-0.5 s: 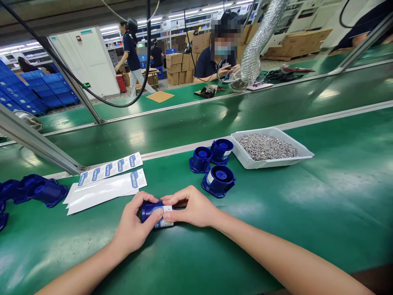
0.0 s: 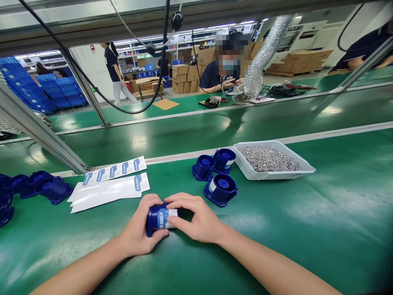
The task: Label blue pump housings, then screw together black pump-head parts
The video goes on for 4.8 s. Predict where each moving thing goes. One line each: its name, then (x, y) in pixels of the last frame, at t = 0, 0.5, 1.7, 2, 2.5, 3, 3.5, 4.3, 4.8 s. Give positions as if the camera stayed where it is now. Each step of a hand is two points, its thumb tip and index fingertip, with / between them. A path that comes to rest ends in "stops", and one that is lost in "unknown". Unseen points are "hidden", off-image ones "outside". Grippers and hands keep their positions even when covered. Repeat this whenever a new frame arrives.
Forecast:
blue pump housing with label: (162, 220) (159, 210) (159, 209) (159, 208) (160, 212) (161, 216) (162, 219) (162, 226) (164, 229)
left hand: (165, 229)/(162, 204) (164, 225)/(158, 203) (158, 219)/(158, 197) (159, 217)/(157, 200) (164, 220)/(159, 206) (161, 224)/(163, 206) (166, 227)/(163, 216) (164, 233)/(166, 211) (166, 234)/(170, 219)
right hand: (168, 218)/(165, 210) (173, 226)/(166, 233) (167, 222)/(165, 195) (165, 219)/(163, 194) (166, 223)/(166, 204) (165, 230)/(166, 206) (167, 235)/(169, 212) (166, 242)/(167, 217) (167, 244)/(170, 223)

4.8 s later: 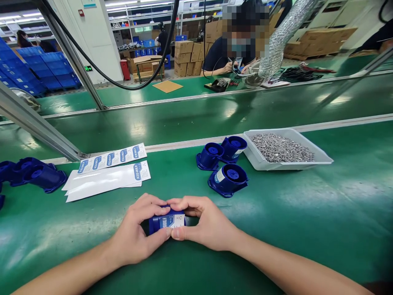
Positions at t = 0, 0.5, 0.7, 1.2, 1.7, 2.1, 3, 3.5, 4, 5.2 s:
blue pump housing with label: (167, 222) (166, 222) (167, 222) (167, 221) (170, 228) (172, 229) (170, 227) (166, 226) (169, 223) (170, 233)
left hand: (169, 227)/(174, 212) (172, 223)/(173, 215) (172, 221)/(171, 209) (170, 219)/(171, 208) (168, 215)/(174, 207) (167, 208)/(171, 207) (166, 211)/(170, 209) (159, 210)/(162, 196) (158, 220)/(166, 202) (140, 190)/(156, 190)
right hand: (171, 239)/(173, 216) (173, 236)/(172, 218) (175, 239)/(172, 219) (165, 247)/(169, 217) (170, 243)/(172, 221) (173, 215)/(174, 208) (174, 227)/(170, 212) (163, 243)/(156, 208) (159, 243)/(166, 220) (175, 289)/(158, 203)

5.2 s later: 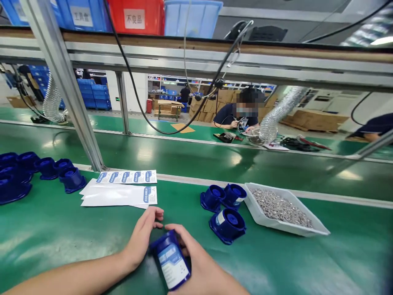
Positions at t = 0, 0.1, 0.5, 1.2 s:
blue pump housing with label: (171, 260) (179, 246) (179, 249) (169, 250)
left hand: (152, 209)/(162, 215) (156, 214)/(164, 214) (165, 251)/(176, 231) (169, 241)/(167, 233)
right hand: outside/(163, 227) outside/(173, 219) outside/(179, 225) (170, 270)/(173, 220)

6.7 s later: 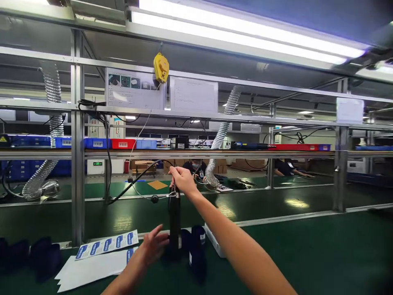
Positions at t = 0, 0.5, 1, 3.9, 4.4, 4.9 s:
black electric screwdriver: (175, 221) (177, 249) (175, 250) (155, 245) stops
left hand: (151, 231)/(168, 232) outside/(173, 250) outside/(176, 248) outside outside/(136, 267) (139, 263)/(140, 257)
right hand: (168, 164)/(168, 174) (175, 185)/(174, 196) (177, 186)/(174, 196) unknown

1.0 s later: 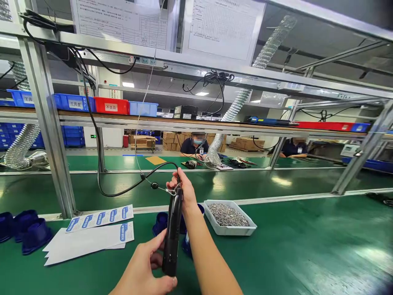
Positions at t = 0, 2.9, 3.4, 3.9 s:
black electric screwdriver: (173, 233) (150, 225) stops
left hand: (173, 287)/(173, 230) outside/(94, 278) (127, 282)/(130, 243) (131, 246)/(133, 236)

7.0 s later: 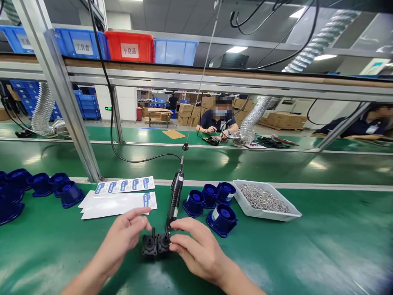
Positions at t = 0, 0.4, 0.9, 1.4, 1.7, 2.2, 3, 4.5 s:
left hand: (151, 216)/(152, 210) (142, 221)/(143, 204) (155, 228)/(153, 211) (153, 232)/(155, 206) (147, 213)/(143, 201) (141, 208)/(147, 204) (136, 211)/(148, 205) (130, 229)/(142, 204)
right hand: (177, 244)/(172, 243) (173, 246)/(174, 250) (165, 244)/(162, 242) (160, 240)/(153, 243) (164, 247)/(163, 253) (164, 245)/(161, 251) (163, 244)/(159, 246) (142, 222)/(146, 201)

